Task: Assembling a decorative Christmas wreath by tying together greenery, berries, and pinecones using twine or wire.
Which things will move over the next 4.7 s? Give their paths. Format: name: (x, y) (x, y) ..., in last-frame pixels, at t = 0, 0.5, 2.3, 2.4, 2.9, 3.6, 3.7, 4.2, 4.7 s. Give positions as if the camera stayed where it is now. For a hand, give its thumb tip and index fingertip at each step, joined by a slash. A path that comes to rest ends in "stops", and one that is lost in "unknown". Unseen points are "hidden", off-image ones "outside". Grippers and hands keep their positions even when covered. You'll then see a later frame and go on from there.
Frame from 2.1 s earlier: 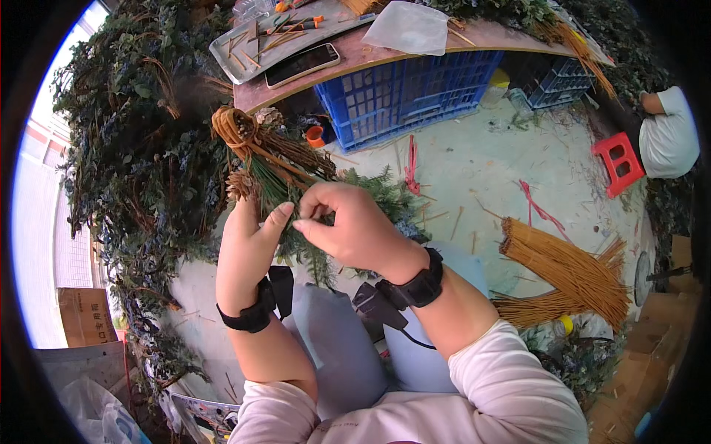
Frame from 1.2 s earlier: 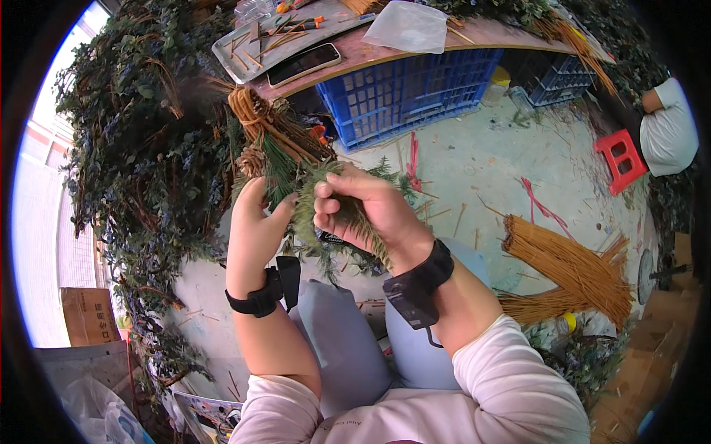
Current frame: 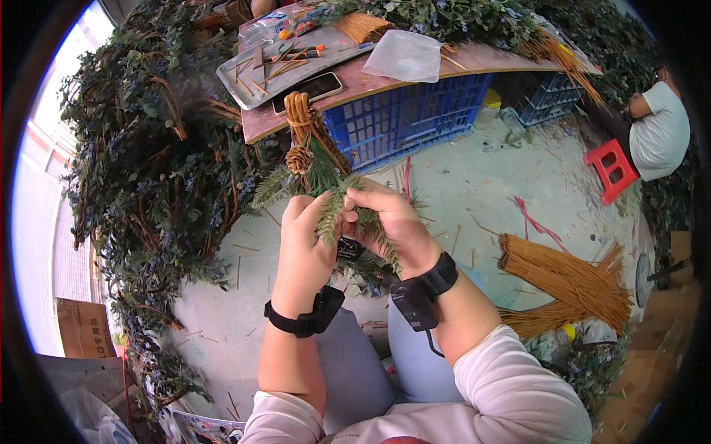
vine wreath with greenery, berries and pinecones: (331, 198) (325, 200) (336, 201) (334, 200) (333, 202) (346, 202) stops
left hand: (337, 218)/(333, 197) (330, 210)/(324, 196) (350, 235)/(342, 187) (351, 230)/(341, 183) (353, 231)/(360, 198) (323, 222)/(323, 212) (322, 222)/(323, 213) (329, 227)/(321, 215) (321, 230)/(318, 220)
right hand: (354, 190)/(348, 196) (339, 194)/(336, 191) (345, 179)/(352, 161) (346, 177)/(345, 162) (354, 189)/(368, 168) (372, 176)/(365, 156) (371, 177)/(364, 157) (364, 178)/(360, 159) (361, 180)/(358, 160)

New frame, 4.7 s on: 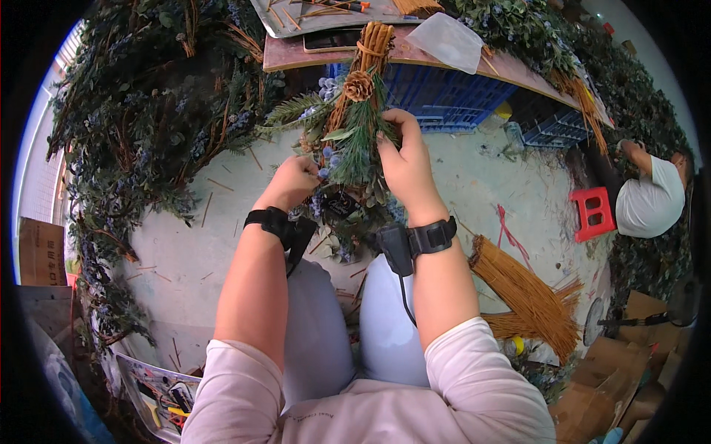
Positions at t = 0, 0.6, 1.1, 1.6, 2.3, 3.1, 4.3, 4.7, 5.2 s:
vine wreath with greenery, berries and pinecones: (349, 155) (343, 154) (344, 156) (343, 154) (328, 153) (308, 151) (313, 147) (319, 144) (313, 144)
left hand: (313, 181)/(312, 170) (320, 185)/(312, 182) (327, 176)/(328, 180) (342, 184)/(340, 174) (294, 160)/(299, 154) (282, 151)/(292, 148) (281, 153)/(279, 152) (314, 163)/(319, 166) (310, 159)/(316, 157)
right hand: (382, 139)/(385, 118) (376, 138)/(379, 119) (373, 138)/(380, 118) (363, 139)/(373, 125) (388, 133)/(378, 140) (340, 189)/(345, 178) (349, 166)/(347, 160) (349, 168)/(345, 158) (348, 149)/(345, 157)

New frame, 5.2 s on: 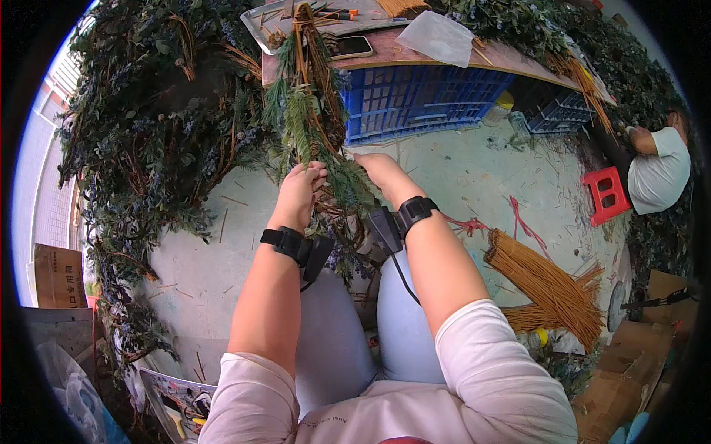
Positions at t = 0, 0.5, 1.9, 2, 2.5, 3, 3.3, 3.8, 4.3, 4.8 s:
vine wreath with greenery, berries and pinecones: (320, 153) (328, 154) (330, 144) (332, 146) (334, 147) (340, 148) (333, 144) (340, 148) (342, 147) (346, 138)
left hand: (318, 167)/(323, 165) (330, 175)/(331, 175) (320, 216)/(319, 218) (322, 216)/(318, 217) (308, 206)/(307, 203) (333, 199)/(331, 202) (333, 201)/(335, 199) (330, 210)/(324, 208) (320, 185)/(315, 183) (301, 165)/(289, 163)
right hand: (354, 154)/(352, 162) (339, 180)/(346, 180) (353, 157)/(360, 162) (353, 160)/(360, 163) (345, 148)/(351, 153) (362, 153)/(365, 152) (352, 164)/(358, 150) (352, 165)/(364, 148) (354, 162)/(366, 153) (356, 143)/(371, 140)

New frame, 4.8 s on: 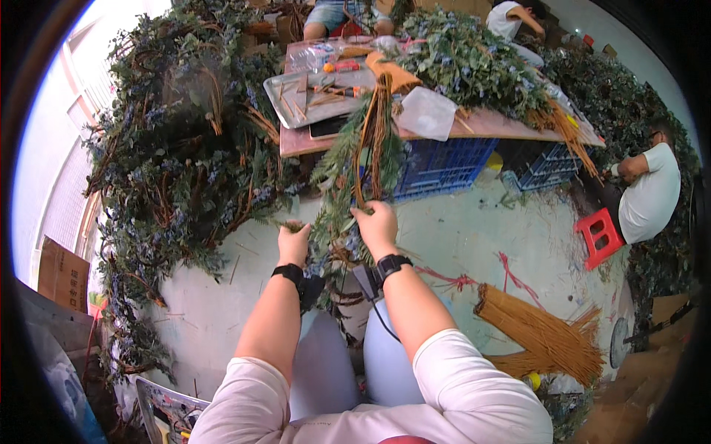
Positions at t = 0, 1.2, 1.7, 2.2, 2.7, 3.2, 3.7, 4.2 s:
vine wreath with greenery, berries and pinecones: (347, 205) (346, 203) (351, 204) (360, 206) (357, 205) (363, 208) (366, 206) (372, 203)
left hand: (308, 226)/(298, 223) (336, 256)/(329, 246) (327, 262)/(328, 259) (340, 257)/(341, 255) (345, 261)/(339, 262) (354, 261)/(356, 259) (345, 255)/(351, 247) (332, 231)/(347, 235)
right hand: (354, 210)/(366, 208) (347, 218)/(358, 211) (354, 215)/(366, 209) (364, 209)/(376, 207) (363, 212)/(375, 207) (366, 208)/(379, 205) (369, 202)/(382, 202) (374, 201)/(385, 204)

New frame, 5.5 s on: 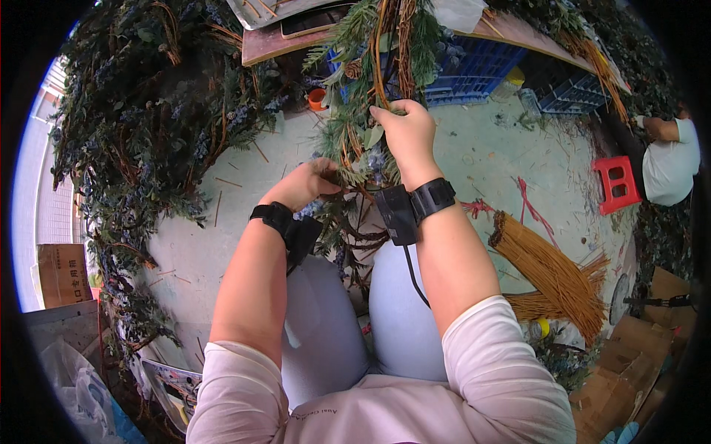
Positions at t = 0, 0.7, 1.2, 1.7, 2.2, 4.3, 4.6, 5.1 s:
vine wreath with greenery, berries and pinecones: (367, 117) (364, 117) (349, 122) (355, 121) (361, 116) (350, 122) (351, 121) (353, 115)
left hand: (338, 189)/(342, 178) (334, 177)/(343, 174) (345, 179)/(333, 180) (327, 185)/(332, 181) (338, 166)/(343, 168) (340, 193)/(337, 186) (339, 196)/(342, 184) (336, 169)/(335, 164)
right hand: (373, 108)/(388, 112) (374, 110)/(387, 112) (356, 119)/(373, 115) (361, 120)/(377, 116) (366, 113)/(382, 112) (357, 120)/(377, 113) (358, 118)/(377, 113) (359, 112)/(378, 110)

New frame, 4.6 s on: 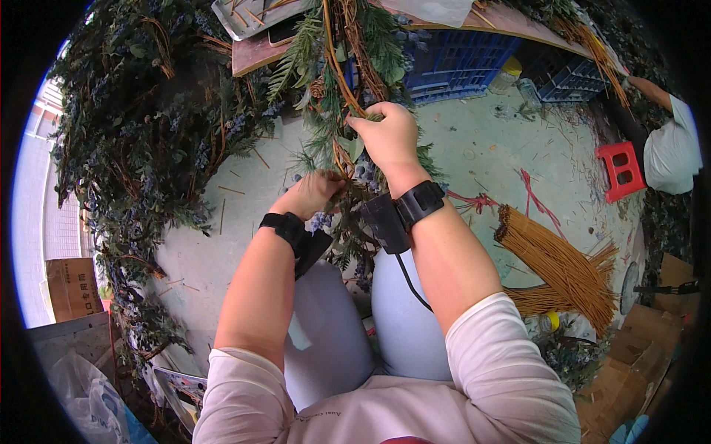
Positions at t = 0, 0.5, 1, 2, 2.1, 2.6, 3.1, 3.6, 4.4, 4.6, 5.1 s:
vine wreath with greenery, berries and pinecones: (344, 124) (346, 117) (342, 108) (275, 118) (274, 118) (295, 104) (288, 103) (291, 108) (300, 106) (298, 111) (294, 116)
left hand: (338, 199)/(341, 187) (334, 173)/(334, 167) (327, 167)/(336, 153) (244, 152)/(268, 136) (245, 152)/(267, 139) (256, 147)/(264, 139) (267, 143)/(280, 135) (264, 148)/(271, 136) (266, 147)/(277, 140) (262, 142)/(277, 135) (259, 148)/(274, 138)
right hand: (350, 121)/(369, 114) (350, 115)/(369, 112) (338, 125)/(355, 116) (364, 122)/(363, 107) (360, 127)/(358, 110) (360, 146)/(363, 138) (371, 110)/(380, 109) (365, 126)/(372, 124) (362, 124)/(356, 134) (359, 139)/(361, 133) (363, 128)/(369, 114)

